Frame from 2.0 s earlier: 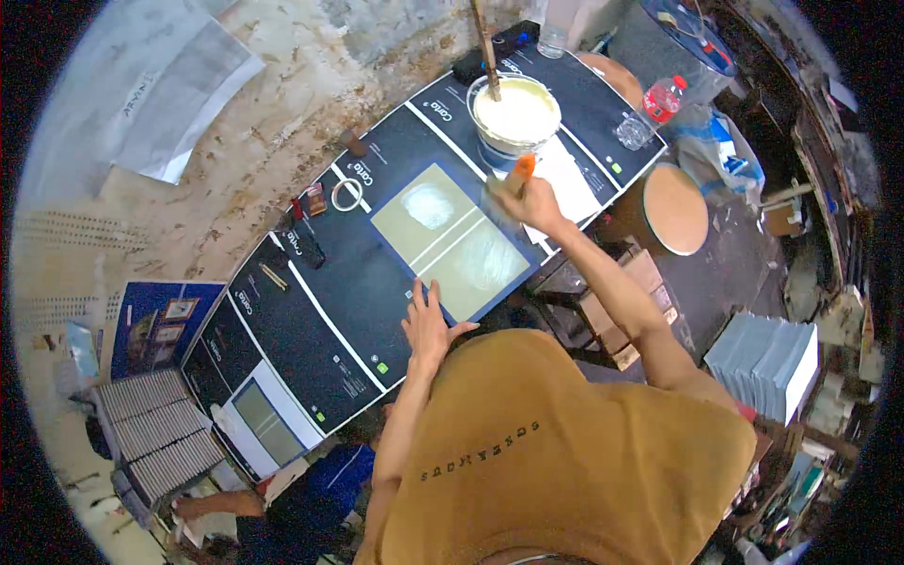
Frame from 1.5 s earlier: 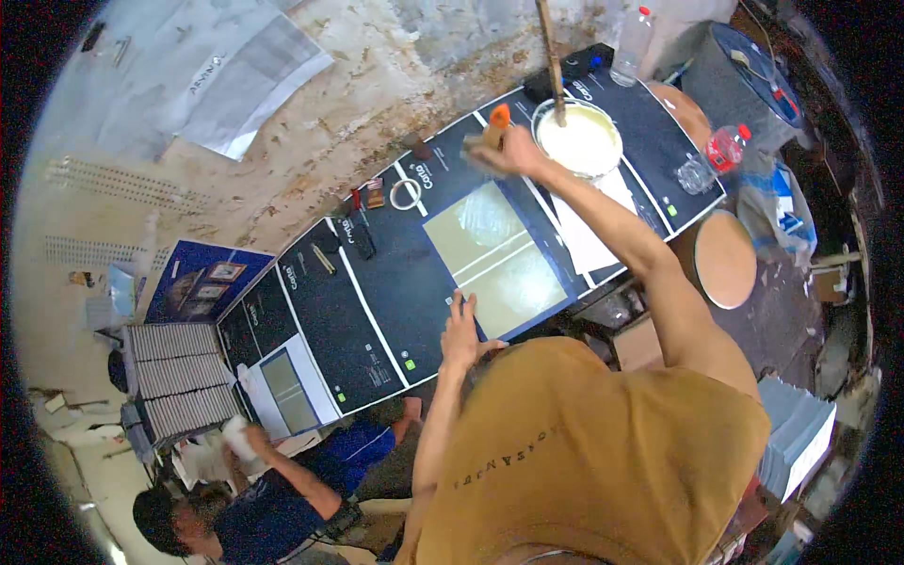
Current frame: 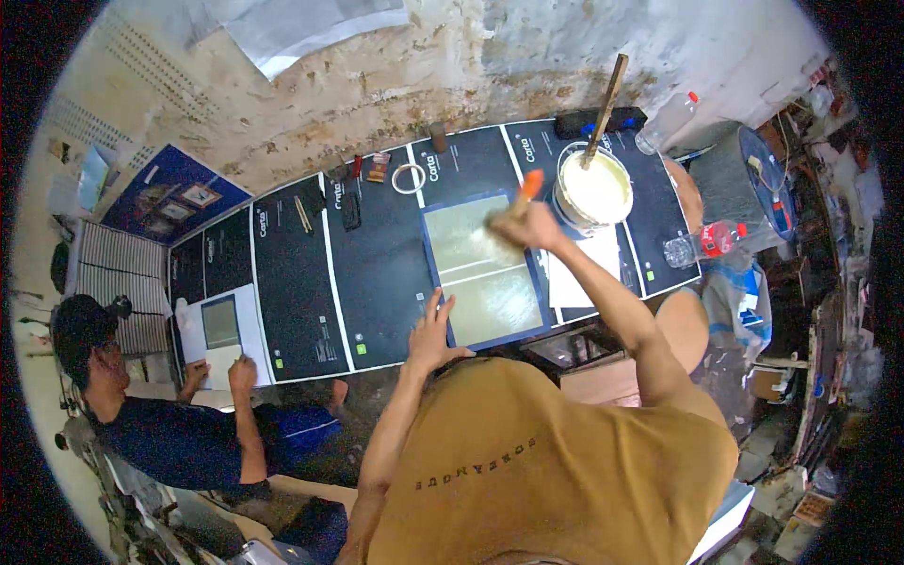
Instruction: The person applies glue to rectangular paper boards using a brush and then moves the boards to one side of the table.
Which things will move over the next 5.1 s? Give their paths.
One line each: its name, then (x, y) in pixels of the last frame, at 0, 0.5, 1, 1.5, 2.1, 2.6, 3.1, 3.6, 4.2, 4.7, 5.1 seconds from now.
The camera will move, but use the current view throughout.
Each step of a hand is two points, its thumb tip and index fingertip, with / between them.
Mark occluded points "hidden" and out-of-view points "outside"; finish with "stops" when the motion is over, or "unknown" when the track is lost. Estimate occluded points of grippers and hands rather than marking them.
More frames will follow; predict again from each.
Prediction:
paintbrush with orange-tipped handle: (516, 212) (583, 255) (565, 292) (532, 322) (570, 310) (558, 252) (518, 161) (431, 204) (465, 260) (422, 293) (446, 293)
left hand: (468, 355)/(451, 297) (474, 356)/(456, 297) (475, 355)/(457, 298) (471, 351)/(455, 296) (475, 355)/(456, 297) (474, 355)/(453, 295) (472, 355)/(452, 296) (474, 353)/(456, 297) (459, 188)/(449, 211) (474, 188)/(454, 206) (477, 192)/(453, 203)
right hand: (499, 226)/(504, 223) (564, 243)/(569, 247) (548, 281)/(554, 284) (514, 316)/(523, 320) (555, 304)/(560, 301) (543, 251)/(548, 250) (506, 173)/(507, 168) (425, 207)/(433, 201) (464, 261)/(453, 246) (430, 298)/(419, 285) (453, 298)/(446, 286)

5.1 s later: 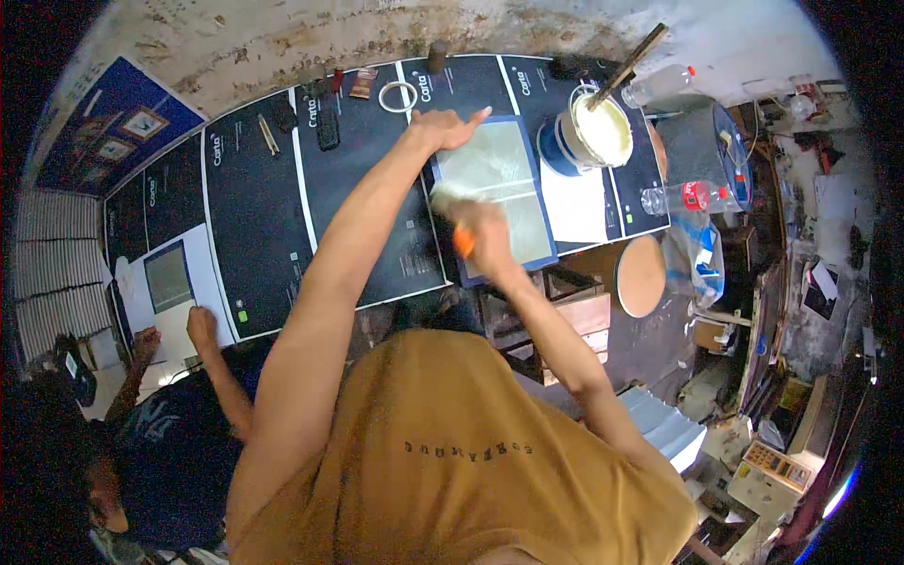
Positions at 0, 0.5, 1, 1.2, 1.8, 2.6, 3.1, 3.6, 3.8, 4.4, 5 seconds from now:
paintbrush with orange-tipped handle: (456, 219) (464, 268) (485, 304) (483, 242) (467, 269) (490, 300) (487, 291) (539, 269) (521, 239) (599, 277) (590, 244)
left hand: (491, 113)/(449, 125) (478, 126)/(441, 131) (450, 167)/(445, 136) (454, 166)/(448, 135) (453, 166)/(445, 131) (453, 163)/(449, 129) (451, 169)/(442, 134) (452, 172)/(446, 134) (452, 168)/(451, 134) (450, 172)/(449, 136) (478, 284)/(466, 248)
right hand: (464, 224)/(456, 211) (471, 272)/(452, 263) (494, 301)/(473, 290) (488, 256)/(470, 242) (471, 273)/(454, 261) (499, 297)/(483, 287) (500, 296)/(484, 288) (536, 273)/(525, 263) (527, 250)/(517, 238) (600, 287)/(599, 279) (580, 237)/(585, 256)

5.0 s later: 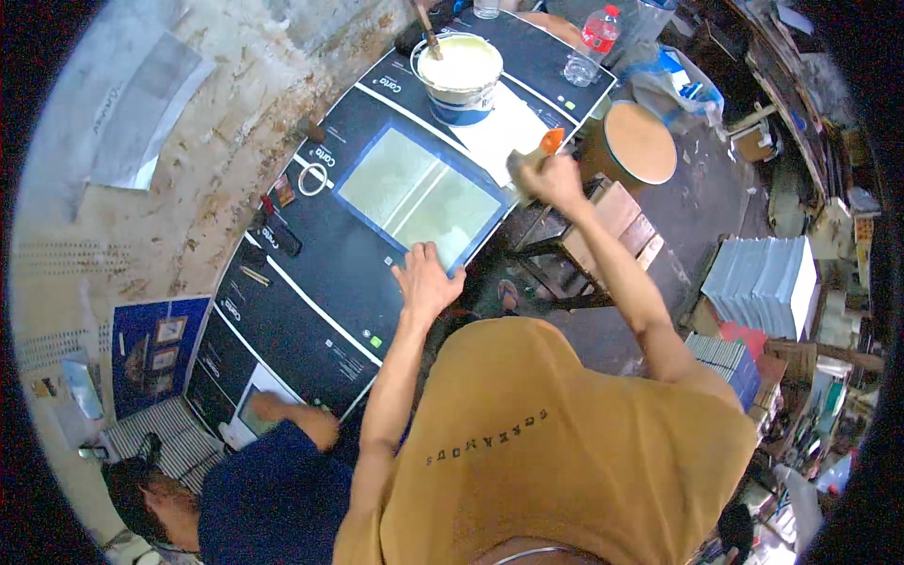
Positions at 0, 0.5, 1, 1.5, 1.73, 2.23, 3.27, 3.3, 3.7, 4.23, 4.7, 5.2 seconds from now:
paintbrush with orange-tipped handle: (533, 162) (531, 152) (444, 106) (377, 85) (378, 133) (315, 139) (378, 195) (378, 199) (451, 106) (496, 68) (405, 186) (455, 185)
blue-edged grey-green paper board: (420, 196) (420, 196) (420, 196) (420, 196) (420, 196) (420, 196) (420, 196) (420, 196) (420, 196) (413, 202) (401, 210) (407, 205)
left hand: (458, 270)/(429, 248) (452, 263)/(431, 243) (454, 268)/(433, 246) (449, 265)/(429, 249) (448, 269)/(428, 252) (441, 270)/(426, 254) (442, 267)/(429, 253) (442, 268)/(428, 254) (443, 259)/(427, 247) (375, 223)/(332, 231) (434, 267)/(400, 257) (435, 266)/(401, 255)
right hand: (514, 166)/(539, 176) (516, 151)/(531, 159) (430, 114)/(441, 114) (369, 100)/(383, 90) (368, 140)/(379, 132) (321, 155)/(329, 143) (388, 197)/(396, 180) (385, 207)/(392, 189) (461, 119)/(466, 108) (476, 65)/(480, 62) (393, 196)/(407, 192) (440, 190)/(454, 192)

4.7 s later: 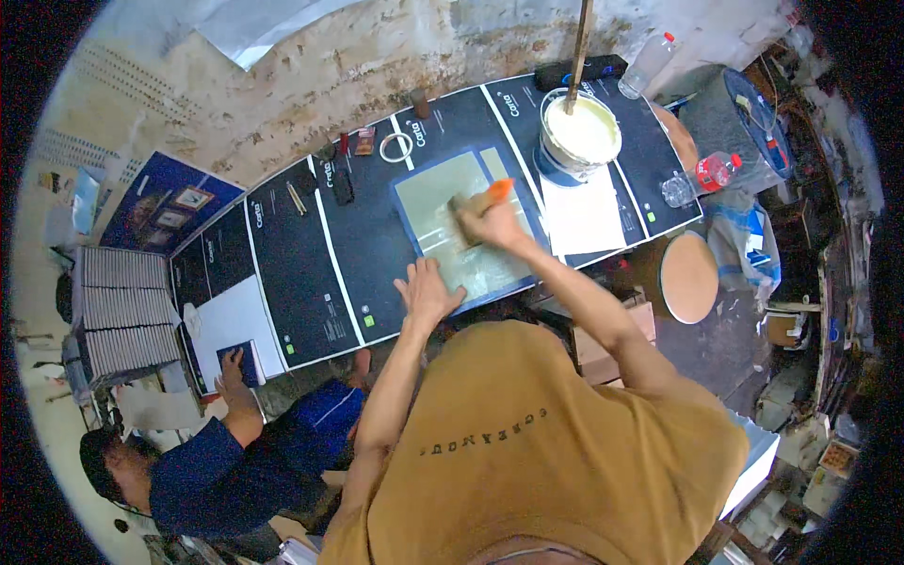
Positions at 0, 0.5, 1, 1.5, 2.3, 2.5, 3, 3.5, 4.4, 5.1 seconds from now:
paintbrush with orange-tipped handle: (477, 208) (520, 235) (560, 268) (619, 256) (460, 130) (421, 145) (382, 173) (515, 201) (504, 236) (590, 216)
left hand: (460, 291)/(435, 265) (461, 291)/(438, 263) (461, 289)/(439, 264) (462, 289)/(439, 263) (502, 294)/(481, 262) (502, 295)/(483, 262) (501, 289)/(482, 258) (489, 293)/(454, 266) (449, 170)/(439, 170) (445, 230)/(425, 203)
right hand: (463, 211)/(475, 213) (505, 231)/(515, 239) (549, 259)/(557, 273) (609, 241)/(609, 254) (460, 145)/(457, 139) (418, 157)/(424, 146) (389, 187)/(383, 175) (519, 210)/(510, 203) (492, 244)/(489, 234) (572, 205)/(575, 209)

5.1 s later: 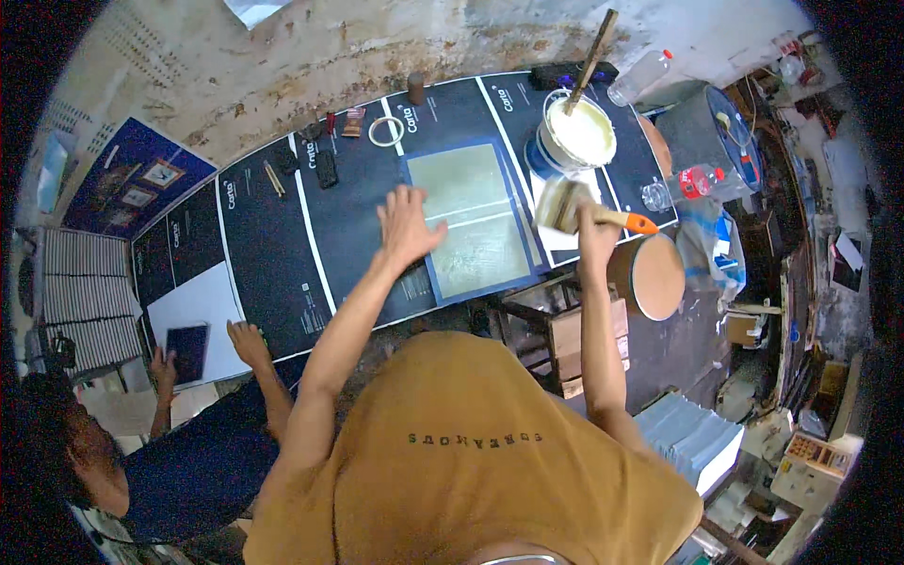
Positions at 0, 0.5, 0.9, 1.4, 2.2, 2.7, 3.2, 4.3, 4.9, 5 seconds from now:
paintbrush with orange-tipped handle: (590, 213) (476, 164) (510, 184) (617, 290) (649, 298) (649, 267) (668, 173) (591, 113) (504, 123) (487, 136)
blue-edged grey-green paper board: (469, 218) (469, 218) (469, 218) (469, 218) (397, 246) (313, 290) stops
left hand: (440, 220)/(420, 191) (460, 276)/(437, 236) (456, 275)/(433, 234) (455, 269)/(432, 232) (352, 258)/(350, 251) (270, 291)/(254, 293) (320, 249)/(318, 253) (356, 382)/(360, 384) (467, 292)/(436, 235) (470, 299)/(438, 235)
right hand: (574, 202)/(575, 206) (458, 166)/(468, 168) (502, 184)/(510, 182) (611, 282)/(620, 281) (655, 290)/(652, 286) (655, 258)/(642, 263) (670, 174)/(666, 168) (583, 104)/(593, 106) (503, 125)/(497, 100) (478, 137)/(482, 119)

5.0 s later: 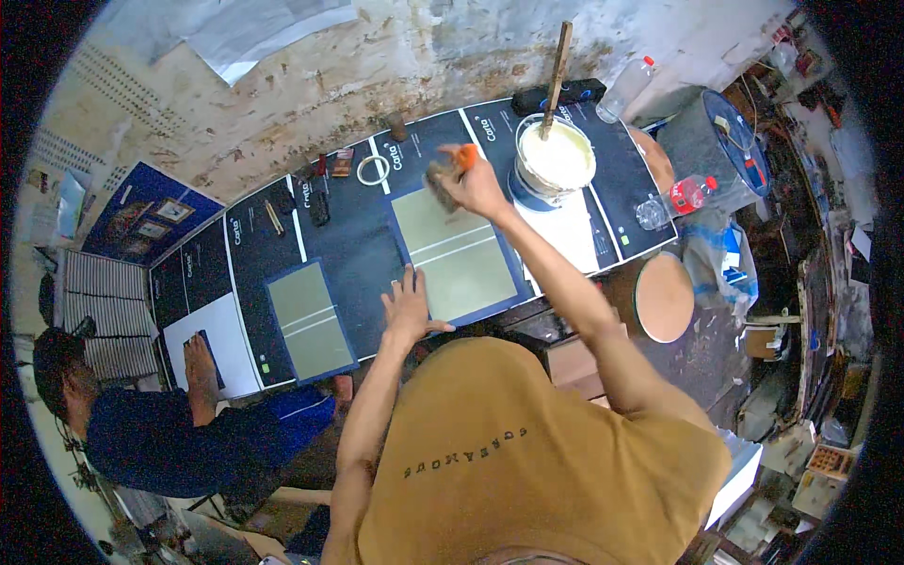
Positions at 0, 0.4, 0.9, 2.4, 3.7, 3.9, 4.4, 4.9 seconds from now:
paintbrush with orange-tipped handle: (452, 172) (572, 209) (566, 250) (491, 268) (467, 161) (446, 150) (408, 206) (430, 163)
right hand: (443, 174)/(447, 156) (561, 197)/(561, 191) (544, 241)/(555, 248) (477, 267)/(491, 275) (461, 178)/(461, 167) (442, 164)/(442, 156) (413, 219)/(407, 206) (428, 175)/(424, 169)

